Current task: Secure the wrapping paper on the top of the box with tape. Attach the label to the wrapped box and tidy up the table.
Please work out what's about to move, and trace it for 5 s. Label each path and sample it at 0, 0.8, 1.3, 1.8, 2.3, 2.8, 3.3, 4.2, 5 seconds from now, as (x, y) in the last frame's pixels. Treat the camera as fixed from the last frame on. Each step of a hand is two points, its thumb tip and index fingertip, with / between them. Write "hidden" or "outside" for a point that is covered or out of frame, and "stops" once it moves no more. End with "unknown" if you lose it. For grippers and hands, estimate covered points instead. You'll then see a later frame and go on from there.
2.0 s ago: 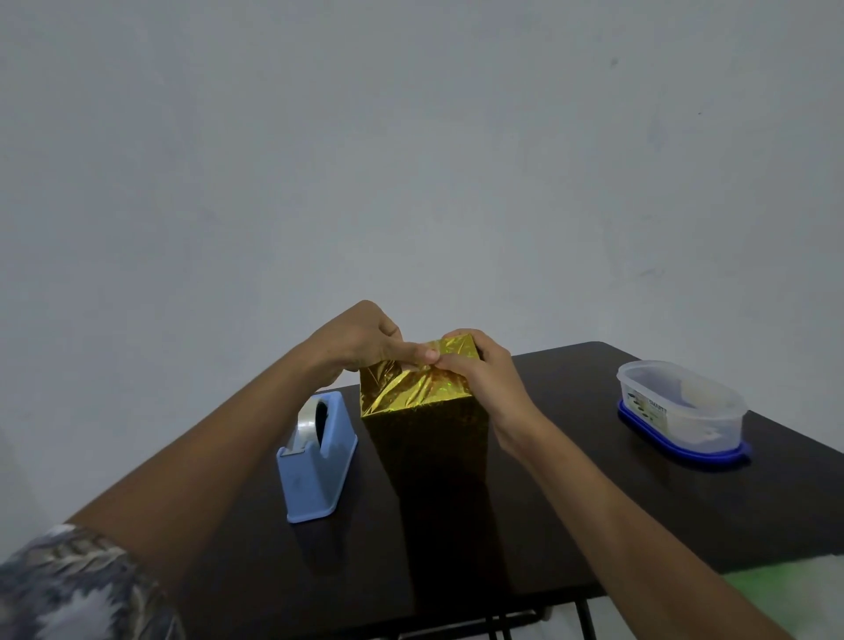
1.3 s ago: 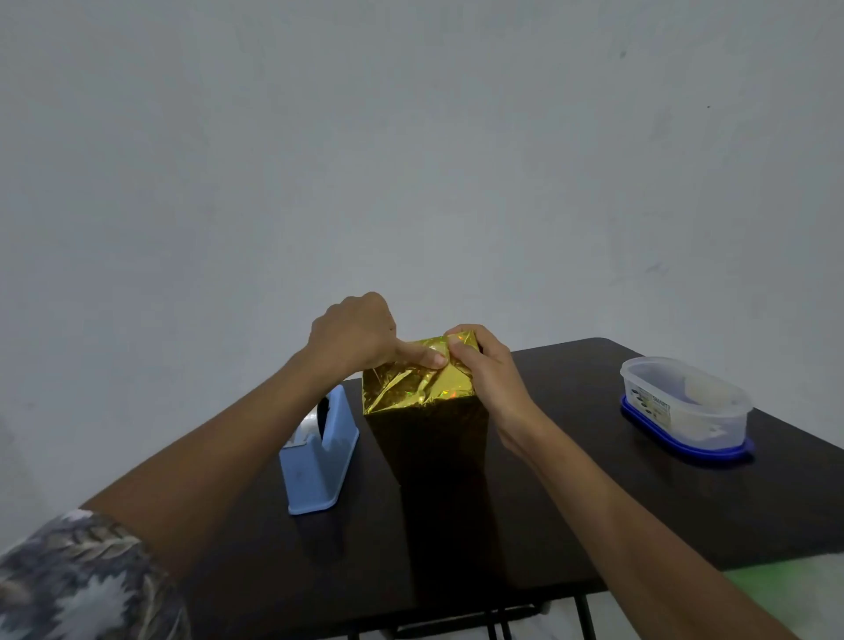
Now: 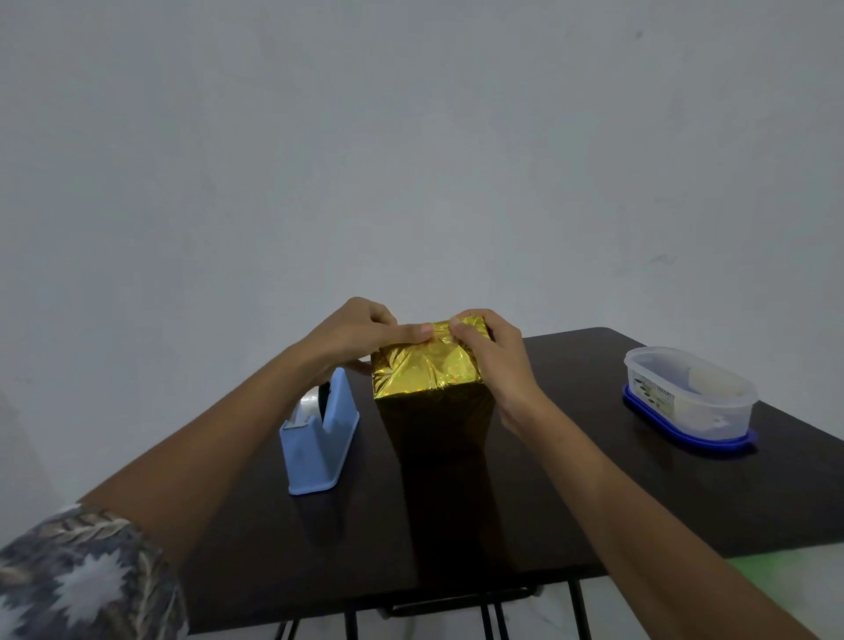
gold wrapped box: (433, 391) (435, 388) (436, 389) (437, 388) (433, 374) (433, 436) (434, 431) (426, 419) (426, 419)
left hand: (431, 324)/(399, 338) (424, 323)/(401, 337) (423, 321)/(401, 338) (403, 295)/(399, 335) (427, 412)/(398, 333) (370, 402)/(404, 421) (402, 415)/(417, 426) (691, 396)/(671, 393) (693, 393)/(668, 399)
right hand: (451, 318)/(447, 323) (450, 320)/(451, 305) (447, 325)/(454, 306) (438, 327)/(453, 309) (478, 285)/(454, 307) (476, 403)/(458, 413) (463, 393)/(461, 401) (728, 387)/(731, 377) (734, 388)/(744, 376)

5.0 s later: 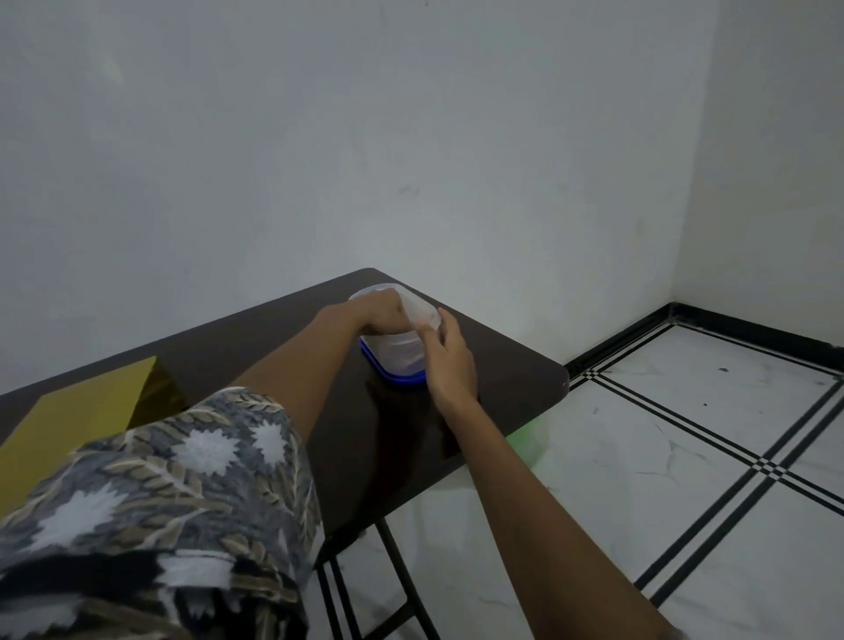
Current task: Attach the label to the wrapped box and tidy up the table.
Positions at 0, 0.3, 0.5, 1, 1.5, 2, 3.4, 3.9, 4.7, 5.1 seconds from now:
floral sticker label: hidden hidden (397, 324) (293, 422) (279, 438) (280, 442) (274, 443) (275, 443) (271, 438) (270, 440)
left hand: (409, 327)/(391, 338) (402, 329)/(391, 332) (403, 315)/(396, 319) (283, 375)/(302, 376) (272, 401)/(290, 403) (273, 398)/(285, 388) (281, 409)/(281, 397) (287, 412)/(285, 398) (274, 406)/(274, 386) (277, 405)/(266, 375)
right hand: (426, 317)/(442, 302) (425, 317)/(439, 303) (425, 317)/(437, 304) (340, 338)/(336, 314) (297, 404)/(292, 406) (288, 409)/(285, 412) (300, 396)/(287, 409) (298, 408)/(287, 415) (290, 390)/(288, 399) (292, 397)/(284, 405)

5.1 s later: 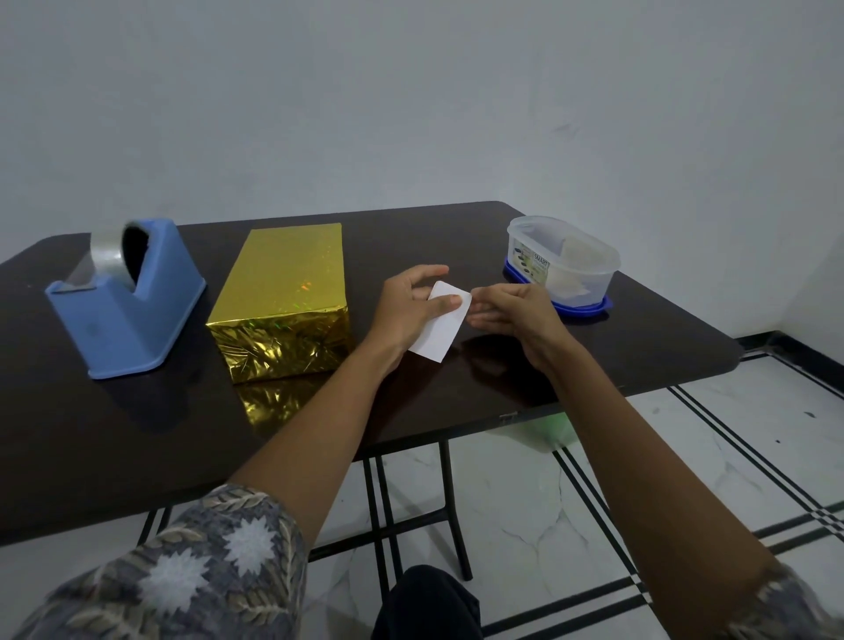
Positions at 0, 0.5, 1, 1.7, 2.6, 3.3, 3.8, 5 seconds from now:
floral sticker label: (442, 322) (441, 323) (444, 324) (439, 323) (451, 315) (451, 302) (340, 191) (346, 186)
white backing paper: hidden hidden hidden hidden hidden hidden (467, 272) (406, 355)
left hand: (459, 293)/(447, 265) (461, 295)/(445, 264) (461, 294)/(446, 265) (454, 290)/(446, 263) (460, 273)/(461, 287) (461, 271)/(469, 276) (312, 159)/(316, 166) (341, 209)/(314, 183)
right hand: (473, 291)/(464, 295) (475, 296)/(466, 299) (477, 297)/(465, 304) (472, 292)/(463, 296) (474, 283)/(465, 281) (475, 278)/(465, 274) (503, 273)/(494, 273) (442, 189)/(423, 208)

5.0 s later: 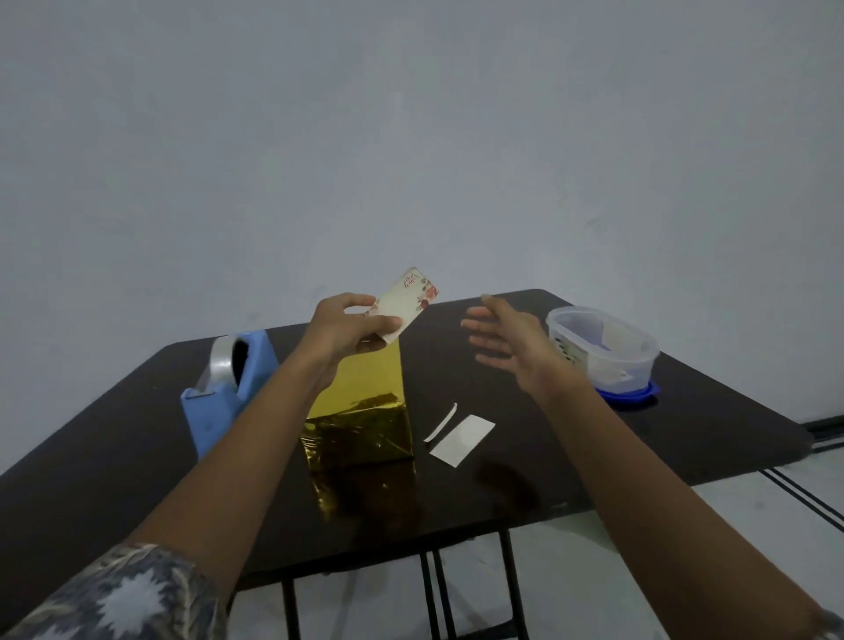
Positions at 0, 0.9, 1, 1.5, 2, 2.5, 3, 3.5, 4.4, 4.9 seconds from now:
floral sticker label: (402, 302) (337, 306) (341, 310) (346, 318) (355, 337) (353, 341) (355, 347) (363, 350) stops
left hand: (399, 322)/(377, 300) (334, 310)/(323, 316) (338, 314)/(329, 314) (344, 311)/(339, 322) (349, 334)/(333, 339) (344, 338)/(332, 341) (345, 347)/(335, 348) (364, 339)/(326, 347) (381, 290)/(354, 267) (536, 327)/(530, 347)
right hand: (481, 300)/(466, 314) (361, 307)/(364, 313) (368, 311)/(371, 319) (368, 309)/(376, 319) (376, 327)/(386, 336) (376, 336)/(386, 340) (374, 342)/(389, 345) (363, 338)/(397, 344) (520, 297)/(534, 288) (656, 330)/(644, 349)

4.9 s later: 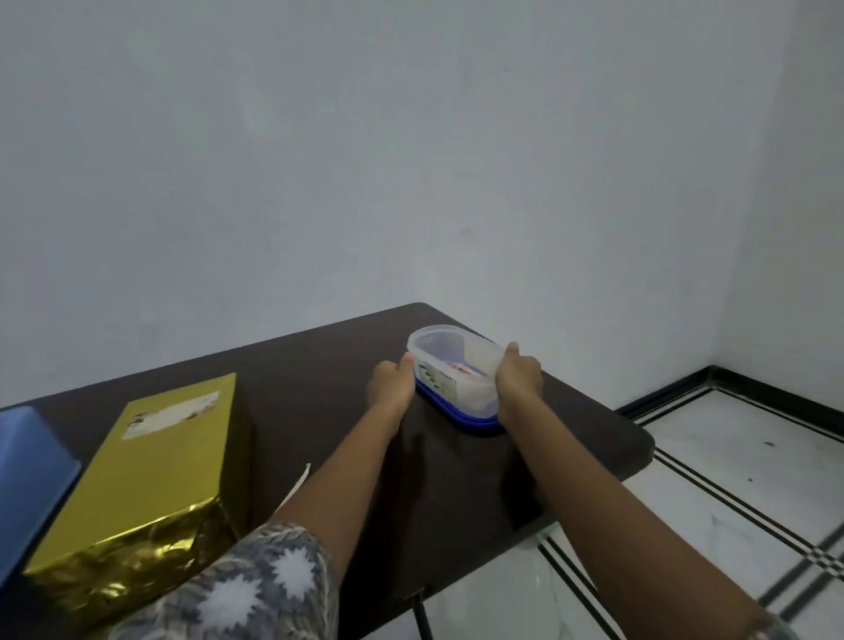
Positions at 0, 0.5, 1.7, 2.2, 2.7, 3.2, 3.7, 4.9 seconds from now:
clear plastic container: (458, 369) (514, 347) (499, 406) (484, 407) (474, 405) (472, 403) (454, 391) (454, 391)
blue container lid: (456, 412) (489, 394) (491, 365) (498, 377) (464, 365) (453, 358) stops
left hand: (403, 354)/(402, 374) (479, 382)/(426, 371) (518, 401)/(532, 367) (501, 343)/(496, 340) (418, 342)/(420, 357) (436, 359)/(416, 363) outside outside
right hand: (518, 345)/(512, 363) (582, 323)/(578, 339) (569, 340)/(500, 369) (518, 362)/(500, 376) (501, 368)/(497, 374) (492, 363)/(478, 370) (65, 347)/(81, 328) outside

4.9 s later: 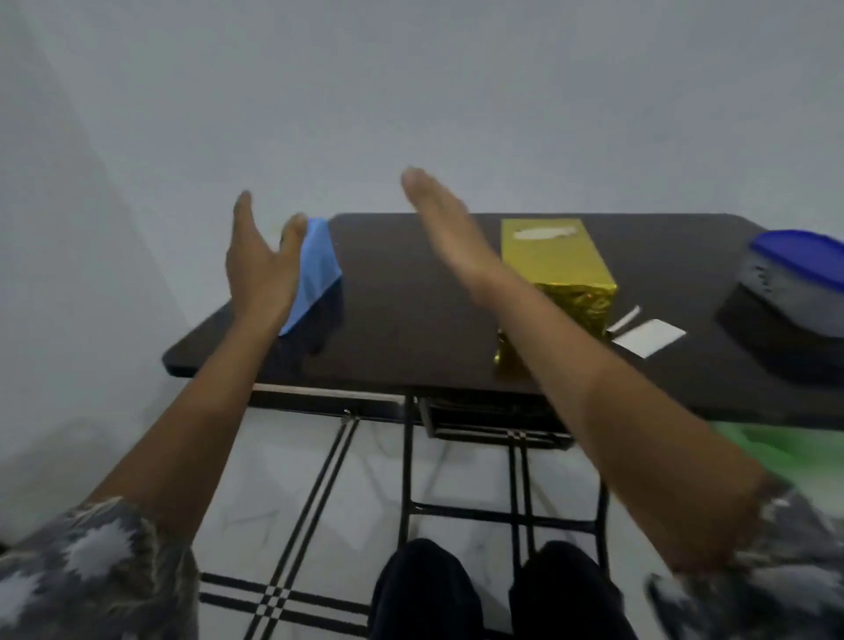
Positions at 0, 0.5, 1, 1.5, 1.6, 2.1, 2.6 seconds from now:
gold wrapped box: (557, 271) (538, 259) (542, 233) (542, 233) (542, 233) hidden hidden
white backing paper: (649, 338) (649, 338) (649, 338) (645, 326) (681, 276) outside (770, 433)
left hand: (302, 216)/(242, 196) (517, 224)/(511, 234) (654, 330)/(621, 316) (636, 319)/(625, 322) (686, 274)/(672, 273) outside (754, 428)/(742, 435)
right hand: (413, 173)/(414, 166) (558, 244)/(551, 253) (703, 259)/(704, 274) (750, 207)/(731, 220) outside/(818, 172) outside outside/(817, 426)

